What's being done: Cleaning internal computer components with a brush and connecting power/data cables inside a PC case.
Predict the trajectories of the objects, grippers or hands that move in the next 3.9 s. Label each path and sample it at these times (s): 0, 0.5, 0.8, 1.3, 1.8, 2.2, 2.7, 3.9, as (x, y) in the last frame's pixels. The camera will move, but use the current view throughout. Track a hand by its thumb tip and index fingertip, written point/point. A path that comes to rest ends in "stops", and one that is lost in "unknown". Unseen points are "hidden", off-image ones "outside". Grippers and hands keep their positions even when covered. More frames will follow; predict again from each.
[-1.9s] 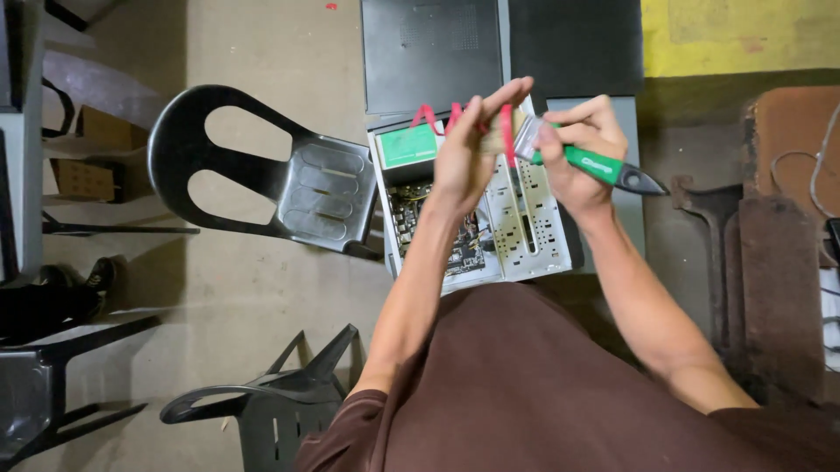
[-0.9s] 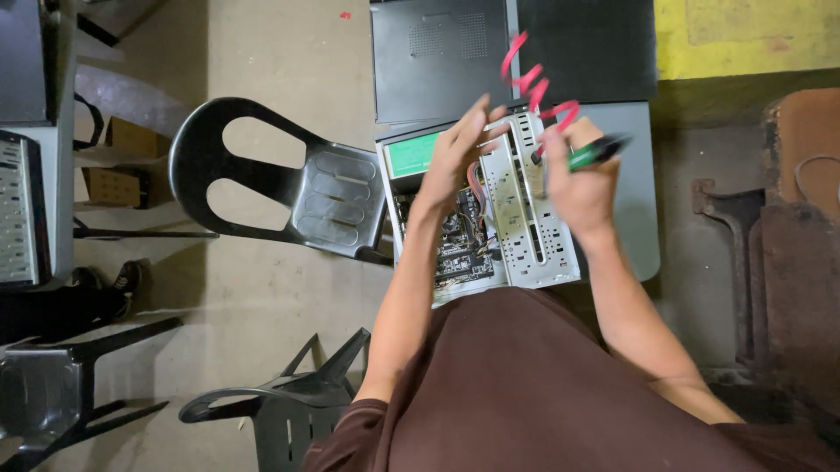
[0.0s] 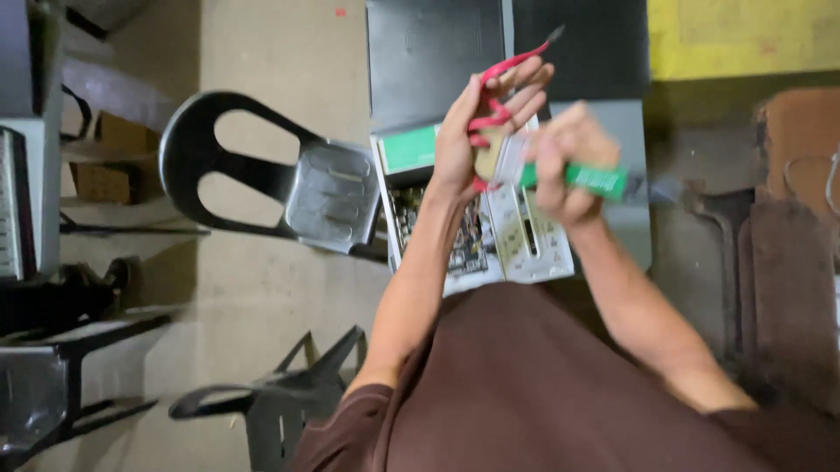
green-handled paintbrush: (567, 174) (571, 151) (553, 165) (577, 141) (635, 127) (573, 131) (621, 130) (526, 158)
coiled red SATA cable: (492, 113) (468, 132) (468, 136) (478, 131) (473, 135) (484, 139) (465, 130) (457, 112)
left hand: (487, 80)/(530, 82) (462, 83)/(487, 110) (480, 93)/(502, 93) (478, 87)/(497, 110) (478, 97)/(490, 101) (473, 94)/(509, 87) (461, 96)/(474, 81) (452, 93)/(468, 81)
right hand: (562, 127)/(536, 149) (546, 111)/(521, 130) (521, 133)/(509, 160) (554, 108)/(533, 131) (591, 93)/(577, 120) (530, 113)/(514, 136) (569, 108)/(555, 121) (493, 134)/(494, 147)

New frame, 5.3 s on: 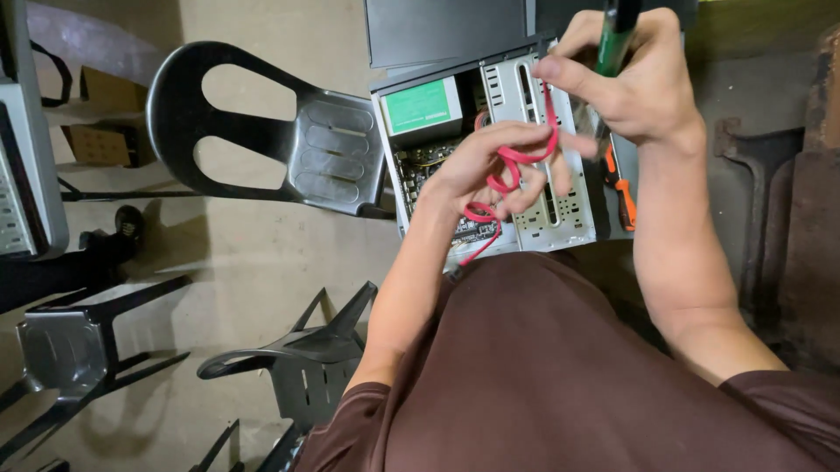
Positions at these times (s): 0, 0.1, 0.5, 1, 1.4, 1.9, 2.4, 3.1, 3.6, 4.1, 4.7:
green-handled paintbrush: (610, 55) (607, 57) (617, 67) (721, 117) (671, 169) (688, 104) (782, 60) (585, 142) (530, 188) (582, 153) (621, 130)
coiled red SATA cable: (509, 170) (505, 169) (530, 183) (533, 184) (535, 187) (543, 192) (551, 194) (504, 174) (472, 199) (507, 184) (529, 173)
left hand: (548, 130)/(586, 149) (544, 125)/(576, 121) (574, 138)/(582, 124) (555, 126)/(572, 100) (560, 128)/(575, 95) (579, 143)/(598, 119) (590, 143)/(599, 142) (475, 101)/(509, 89) (449, 107)/(502, 139) (495, 110)/(525, 127) (520, 103)/(550, 121)
right hand: (533, 61)/(553, 73) (537, 57)/(563, 74) (551, 56)/(583, 79) (734, 51)/(728, 86) (697, 130)/(714, 108) (698, 64)/(701, 83) outside/(736, 49) (551, 122)/(558, 121) (489, 172)/(506, 169) (535, 146)/(554, 145) (575, 120)/(592, 123)

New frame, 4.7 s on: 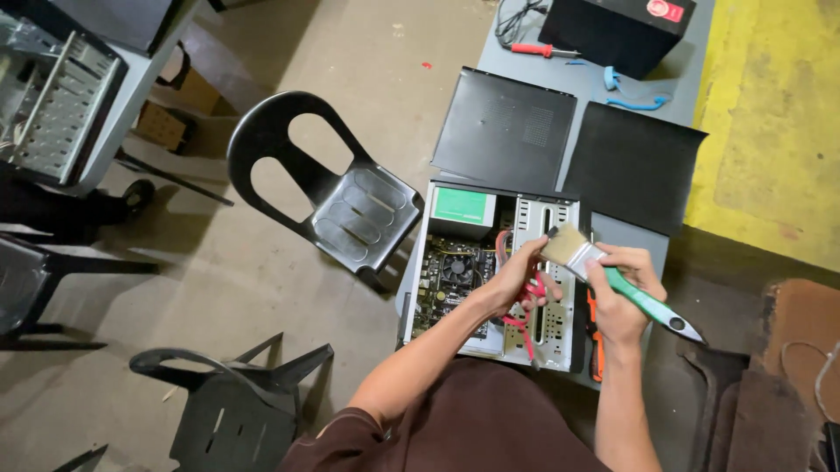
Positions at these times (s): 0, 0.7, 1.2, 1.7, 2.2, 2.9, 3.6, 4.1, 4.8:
green-handled paintbrush: (617, 281) (559, 279) (570, 270) (582, 251) (557, 266) (572, 260) (571, 269) (570, 270) (547, 291)
coiled red SATA cable: (533, 291) (491, 277) (497, 267) (506, 266) (497, 258) (504, 261) (500, 266) (508, 261) (507, 264)
left hand: (545, 235)/(560, 259) (516, 206)/(528, 243) (519, 201)/(535, 245) (526, 201)/(539, 230) (516, 186)/(535, 231) (528, 196)/(542, 217) (529, 203)/(547, 198) (527, 211)/(546, 202) (530, 208)/(542, 219)
right hand: (585, 261)/(597, 267) (527, 251)/(533, 256) (536, 245)/(542, 250) (546, 232)/(551, 237) (526, 244)/(529, 248) (539, 236)/(544, 241) (532, 246)/(539, 248) (543, 246)/(548, 252) (518, 259)/(519, 267)

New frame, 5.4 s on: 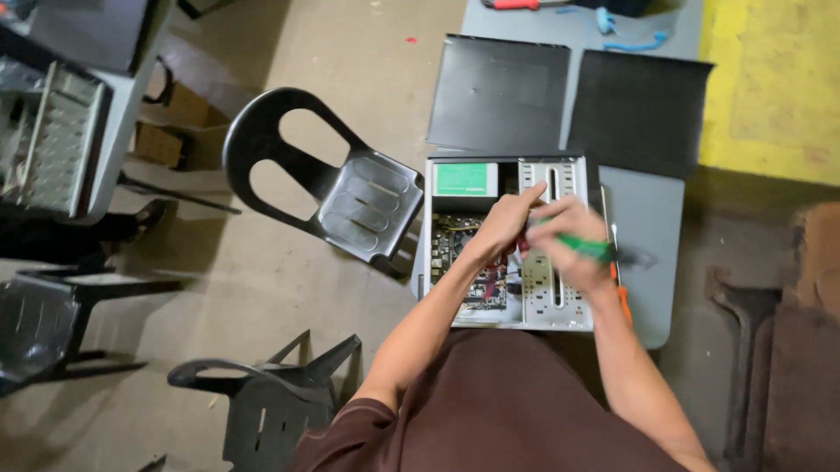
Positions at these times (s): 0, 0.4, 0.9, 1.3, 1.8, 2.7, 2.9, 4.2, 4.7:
green-handled paintbrush: (584, 245) (601, 237) (598, 272) (612, 269) (596, 267) (630, 245) (621, 252) (605, 246) (595, 247)
coiled red SATA cable: (517, 246) (527, 250) (531, 254) (540, 254) (532, 252) (557, 240) (556, 237) (547, 240) (536, 245)
left hand: (550, 184)/(551, 208) (562, 195)/(546, 217) (571, 204)/(566, 240) (580, 202)/(575, 231) (568, 199)/(563, 232) (573, 184)/(583, 212) (569, 184)/(584, 214) (564, 185)/(564, 219) (549, 192)/(552, 221)
right hand: (532, 230)/(535, 234) (554, 220)/(557, 227) (557, 250)/(556, 255) (567, 245)/(565, 247) (556, 247)/(550, 246) (595, 220)/(588, 232) (593, 222)/(588, 235) (571, 223)/(571, 231) (560, 234)/(556, 240)

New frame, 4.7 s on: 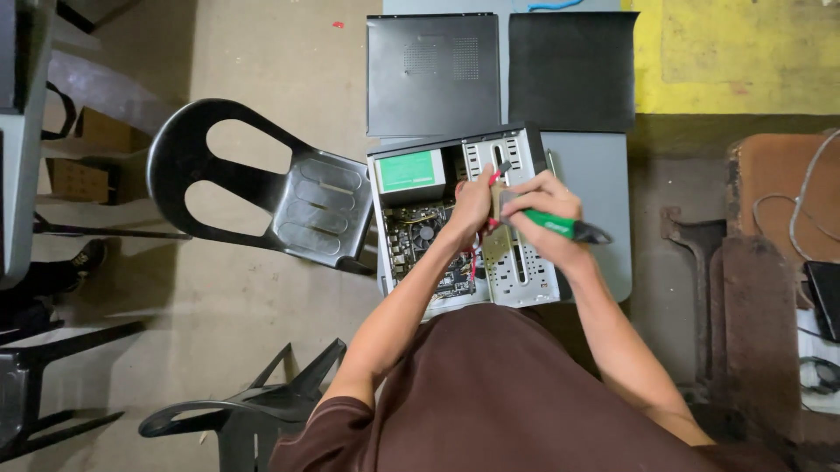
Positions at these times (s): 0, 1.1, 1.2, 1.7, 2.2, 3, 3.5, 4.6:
green-handled paintbrush: (545, 220) (586, 211) (564, 213) (549, 218) (539, 224) (563, 197) (595, 196) (545, 214)
coiled red SATA cable: (491, 223) (491, 212) (504, 222) (498, 212) (487, 215) (504, 174) (480, 162) (489, 156)
left hand: (494, 168)/(503, 196) (481, 159)/(508, 178) (507, 170)/(521, 171) (509, 164)/(506, 184) (492, 170)/(501, 182) (502, 144)/(516, 153) (477, 131)/(488, 147) (487, 134)/(506, 137)
right hand: (509, 212)/(506, 219) (555, 193)/(554, 195) (536, 198)/(535, 200) (524, 202)/(523, 208) (506, 205)/(506, 212) (531, 175)/(528, 185) (569, 174)/(568, 183) (515, 177)/(503, 202)

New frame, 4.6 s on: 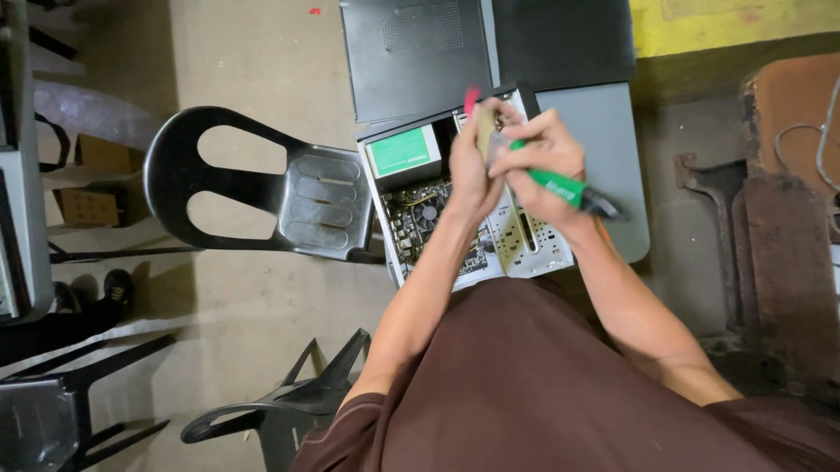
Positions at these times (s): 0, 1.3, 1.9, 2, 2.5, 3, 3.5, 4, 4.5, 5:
green-handled paintbrush: (546, 177) (630, 150) (546, 154) (577, 154) (535, 201) (556, 190) (584, 189) (522, 203) (501, 185) (498, 202)
coiled red SATA cable: (480, 125) (437, 134) (446, 125) (448, 131) (445, 132) (430, 135) (473, 180) (457, 165) (446, 176) (443, 195)
left hand: (475, 101)/(495, 100) (430, 102)/(431, 119) (426, 103)/(438, 123) (423, 104)/(436, 126) (417, 108)/(433, 131) (392, 111)/(412, 128) (480, 133)/(494, 121) (445, 131)/(473, 149) (430, 134)/(450, 159) (440, 144)/(460, 160)
right hand: (509, 142)/(499, 171) (578, 127)/(571, 119) (513, 139)/(513, 145) (539, 117)/(539, 121) (509, 164)/(516, 176) (528, 166)/(533, 179) (542, 157)/(539, 175) (483, 182)/(487, 193) (451, 189)/(453, 204) (461, 186)/(458, 184)

